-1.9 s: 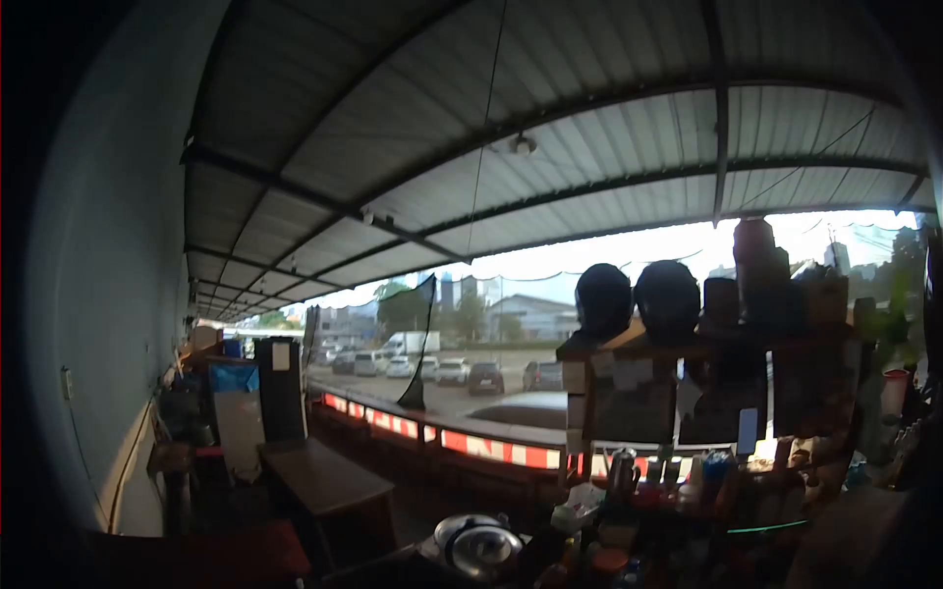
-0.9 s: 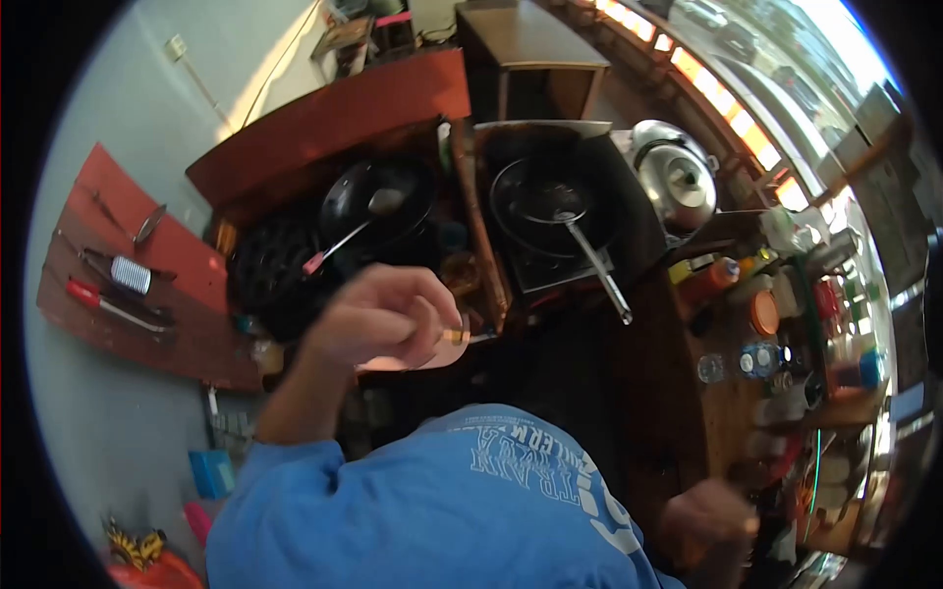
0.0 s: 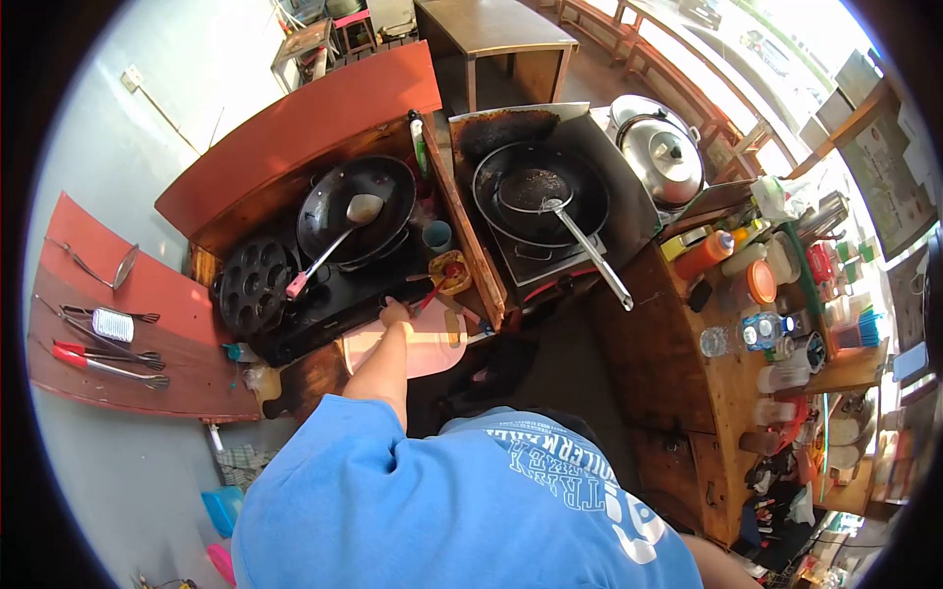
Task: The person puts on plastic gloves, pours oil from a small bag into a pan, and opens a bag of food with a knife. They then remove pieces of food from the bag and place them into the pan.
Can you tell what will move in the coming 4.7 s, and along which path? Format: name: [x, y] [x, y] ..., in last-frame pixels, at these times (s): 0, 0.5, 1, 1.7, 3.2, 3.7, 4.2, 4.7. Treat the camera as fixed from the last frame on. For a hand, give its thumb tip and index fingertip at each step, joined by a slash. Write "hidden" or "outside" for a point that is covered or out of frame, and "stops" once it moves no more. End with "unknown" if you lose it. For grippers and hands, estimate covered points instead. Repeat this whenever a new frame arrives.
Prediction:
small black plastic bag: hidden hidden hidden hidden hidden outside [377, 493] [308, 390]
left hand: [387, 289]/[404, 299] [385, 293]/[408, 301] [364, 407]/[371, 397] outside outside outside [373, 512]/[365, 511] [298, 390]/[295, 382]

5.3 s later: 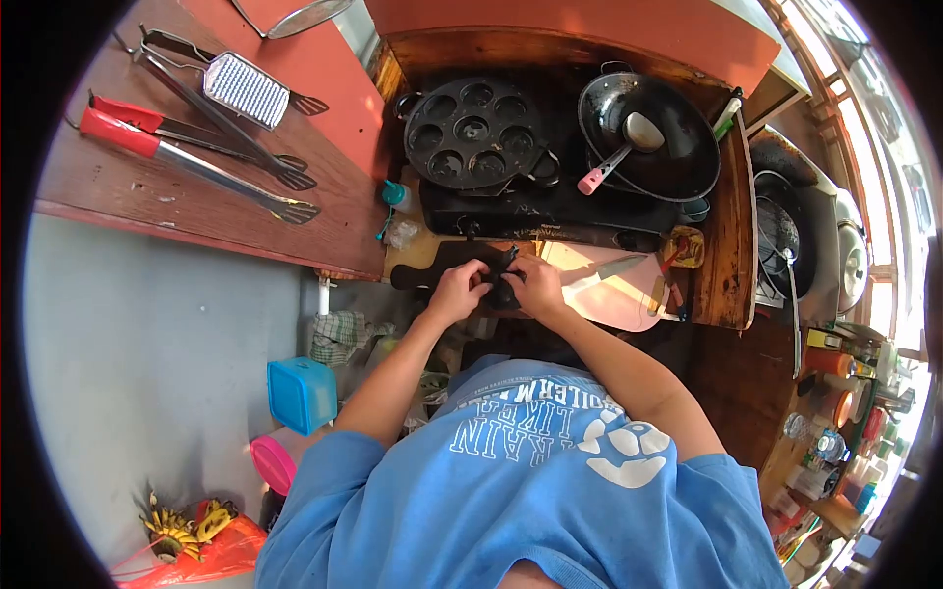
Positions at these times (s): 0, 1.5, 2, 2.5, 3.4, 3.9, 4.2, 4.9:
small black plastic bag: [500, 286] [485, 274] [495, 276] [499, 274] [537, 267] [554, 298] [540, 302] [536, 285]
left hand: [487, 281]/[484, 271] [477, 268]/[472, 263] [480, 266]/[481, 261] [474, 259]/[476, 263] [511, 292]/[505, 285] [530, 294]/[534, 286] [512, 285]/[499, 285] [518, 271]/[507, 271]
right hand: [508, 273]/[513, 266] [506, 268]/[514, 262] [512, 276]/[523, 267] [530, 264]/[538, 268] [502, 267]/[512, 261] [497, 262]/[498, 268] [562, 266]/[554, 256] [541, 269]/[531, 269]

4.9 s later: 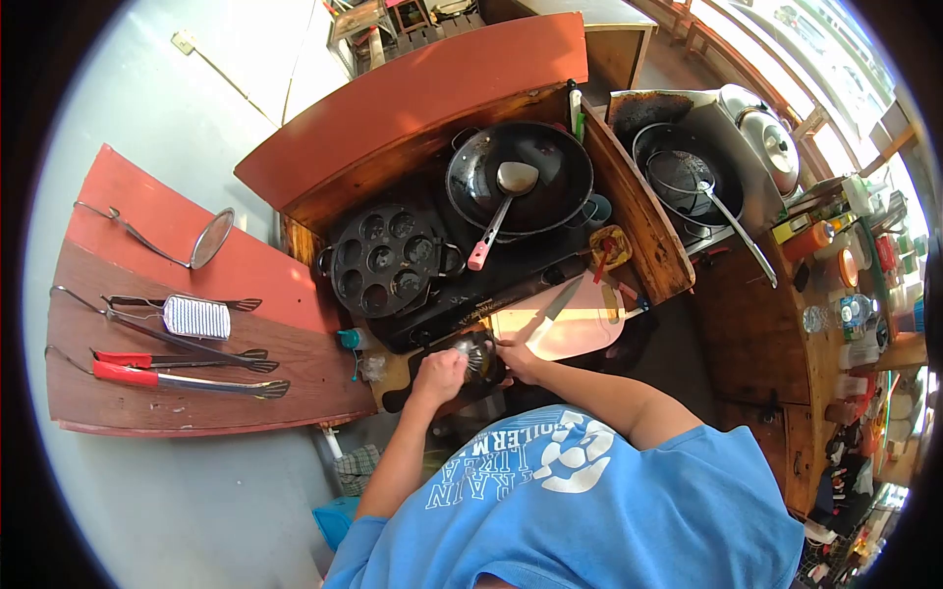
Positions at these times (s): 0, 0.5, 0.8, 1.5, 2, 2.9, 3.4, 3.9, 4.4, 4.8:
small black plastic bag: [477, 362] [454, 354] [458, 355] [455, 348] [455, 348] hidden hidden hidden hidden hidden
left hand: [464, 356]/[457, 361] [420, 373]/[423, 372] [442, 373]/[447, 377] [383, 378]/[371, 381] [583, 374]/[574, 363] [826, 376]/[833, 369] [807, 367]/[815, 364] [851, 387]/[850, 386] [863, 396]/[863, 390] [869, 383]/[869, 377]
right hand: [489, 343]/[483, 346] [560, 329]/[547, 326] [598, 337]/[588, 341] [561, 353]/[557, 353] [598, 357]/[601, 345] [826, 386]/[824, 393] [814, 395]/[814, 407] [856, 391]/[851, 386] [865, 391]/[864, 388] [872, 389]/[872, 384]

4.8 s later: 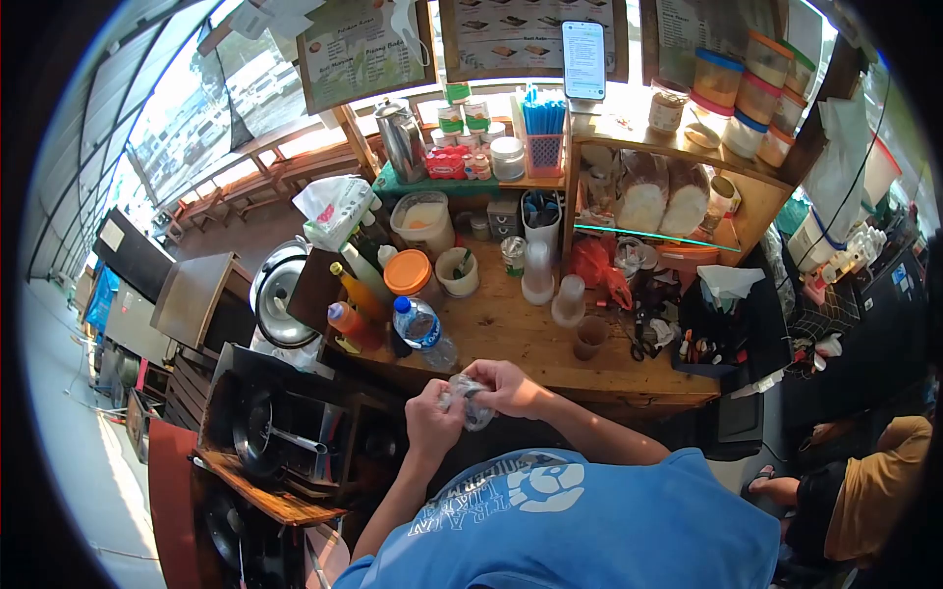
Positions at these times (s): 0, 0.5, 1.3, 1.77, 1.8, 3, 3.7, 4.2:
left hand: [460, 390]/[452, 387] [449, 417]/[448, 415] [487, 393]/[481, 382] [509, 408]/[512, 393] [510, 407]/[512, 392] [503, 376]/[490, 374] [507, 383]/[496, 382] [497, 383]/[492, 379]
right hand: [473, 388]/[468, 381] [490, 353]/[467, 376] [513, 351]/[490, 327] [536, 340]/[518, 325] [539, 340]/[519, 325] [490, 386]/[489, 375] [527, 342]/[480, 325] [494, 361]/[481, 346]

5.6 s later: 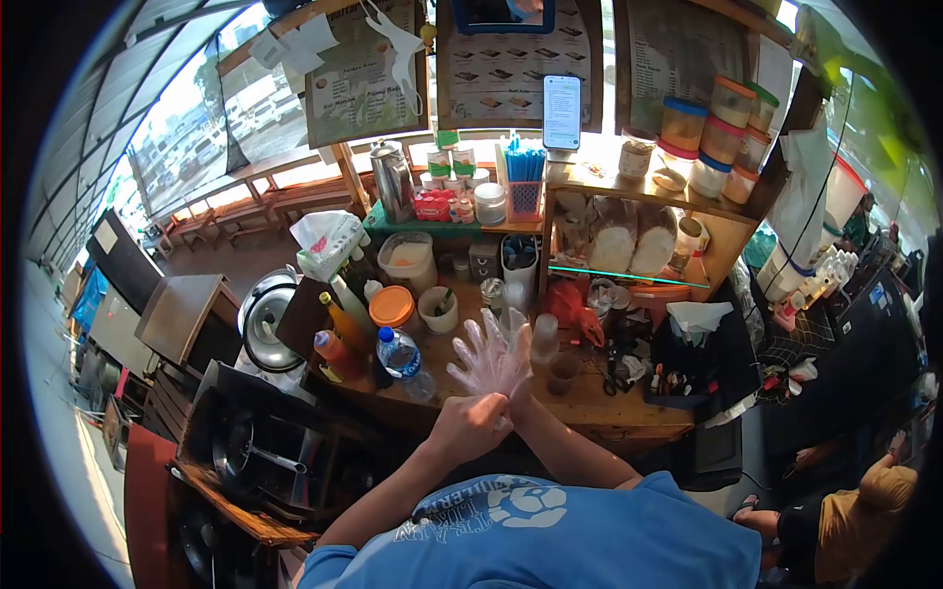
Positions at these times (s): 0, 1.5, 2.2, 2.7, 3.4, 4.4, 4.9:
left hand: [506, 415]/[499, 408] [462, 395]/[461, 387] [342, 448]/[348, 448] [247, 535]/[257, 517] [211, 544]/[225, 541] [289, 470]/[291, 466] [207, 526]/[204, 522]
right hand: [512, 329]/[483, 312] [479, 390]/[475, 383] [368, 443]/[360, 435] [261, 490]/[268, 502] [231, 518]/[238, 519] [258, 432]/[264, 425] [229, 524]/[230, 519]

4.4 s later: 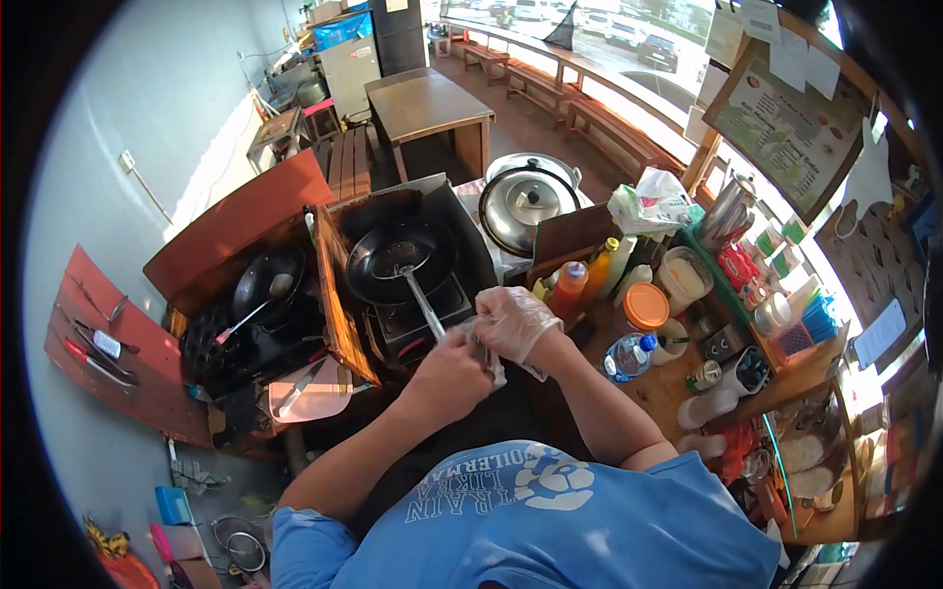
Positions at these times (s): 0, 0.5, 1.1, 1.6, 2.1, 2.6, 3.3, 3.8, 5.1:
left hand: [473, 377]/[476, 372] [317, 338]/[316, 328] [203, 413]/[201, 398] [151, 466]/[153, 431] [222, 436]/[211, 428] [228, 458]/[229, 434] [245, 505]/[237, 490] [247, 557]/[244, 549] outside
right hand: [483, 319]/[493, 316] [345, 355]/[353, 355] [196, 422]/[194, 417] [187, 452]/[182, 437] [215, 429]/[232, 438] [265, 473]/[258, 462] [288, 510]/[282, 509] [275, 546]/[271, 548] [270, 514]/[270, 509]

